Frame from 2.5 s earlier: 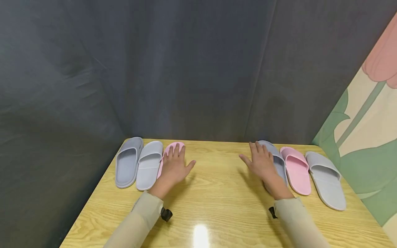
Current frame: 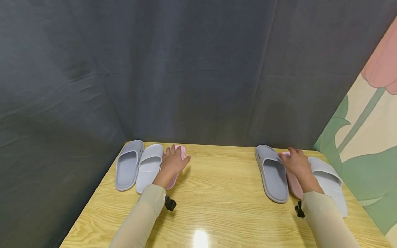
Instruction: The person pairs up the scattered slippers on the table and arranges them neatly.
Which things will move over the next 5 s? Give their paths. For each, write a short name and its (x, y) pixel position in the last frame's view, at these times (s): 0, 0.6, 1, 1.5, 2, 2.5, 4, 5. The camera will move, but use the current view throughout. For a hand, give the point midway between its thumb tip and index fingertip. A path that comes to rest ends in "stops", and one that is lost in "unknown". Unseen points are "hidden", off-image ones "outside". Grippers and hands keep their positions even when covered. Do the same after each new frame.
pink slipper: (172, 167) (172, 167) (172, 167) (173, 167) (175, 168) (176, 168) (178, 166) (180, 164)
pink slipper: (297, 175) (297, 175) (297, 175) (297, 175) (296, 175) (296, 174) (297, 170) (283, 165)
right hand: (290, 150) (293, 154) (293, 156) (294, 158) (293, 156) (292, 155) (296, 150) (280, 145)

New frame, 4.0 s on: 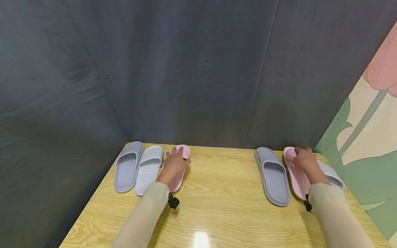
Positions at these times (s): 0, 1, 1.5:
pink slipper: (298, 173) (284, 167) (275, 166)
right hand: (297, 152) (281, 147) (272, 145)

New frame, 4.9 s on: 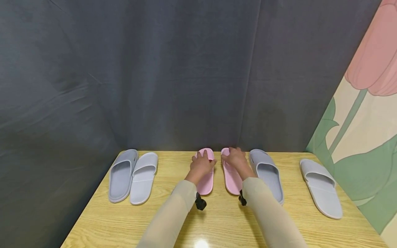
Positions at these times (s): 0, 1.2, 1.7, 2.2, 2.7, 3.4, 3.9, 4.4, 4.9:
left hand: (214, 155) (215, 155) (212, 154) (208, 153) (202, 153) (194, 155) (185, 157) (171, 158) (161, 158)
right hand: (231, 152) (228, 152) (231, 151) (234, 149) (237, 150) (245, 149) (253, 150) (267, 152) (286, 155)

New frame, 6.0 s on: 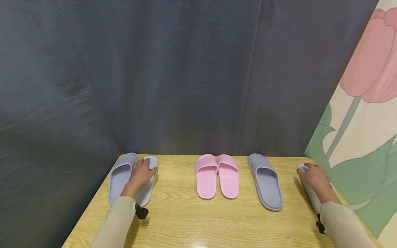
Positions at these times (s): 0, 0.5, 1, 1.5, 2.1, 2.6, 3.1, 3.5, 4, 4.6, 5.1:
light gray open-toe slipper: (145, 181) (145, 181) (145, 181) (146, 181) (147, 181) (148, 182) (148, 181) (149, 180) (151, 179) (153, 178) (156, 178)
light gray open-toe slipper: (318, 192) (318, 192) (317, 193) (317, 192) (316, 191) (317, 191) (316, 190) (314, 188) (309, 185) (305, 183) (302, 182)
left hand: (157, 163) (157, 162) (157, 163) (158, 163) (159, 165) (158, 164) (158, 162) (159, 161) (161, 160) (165, 159) (167, 159)
right hand: (308, 167) (311, 169) (310, 170) (308, 169) (309, 169) (308, 168) (308, 165) (306, 164) (303, 162) (299, 161) (296, 160)

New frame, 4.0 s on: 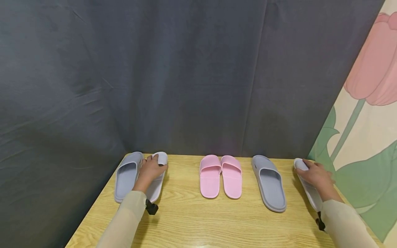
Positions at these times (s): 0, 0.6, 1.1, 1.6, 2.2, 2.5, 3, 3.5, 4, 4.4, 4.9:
light gray open-toe slipper: (313, 187) (309, 185) (306, 183) (301, 182) (296, 180) (294, 180) (289, 178) (281, 176) (273, 175) (266, 174) (259, 173)
left hand: (166, 159) (169, 159) (171, 158) stops
right hand: (306, 164) (302, 163) (299, 162) (294, 160) (289, 158) (287, 158) (281, 156) (273, 155) (265, 154) (258, 153) (251, 152)

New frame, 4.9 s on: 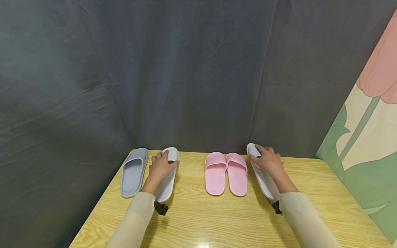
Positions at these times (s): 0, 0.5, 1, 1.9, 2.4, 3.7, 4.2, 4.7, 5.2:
light gray open-toe slipper: (265, 172) (260, 171) (255, 170) (246, 171) (240, 171) (224, 170) (217, 172) (212, 172) (208, 173)
right hand: (257, 150) (252, 150) (247, 149) (238, 150) (233, 150) (217, 149) (211, 151) (206, 151) (202, 152)

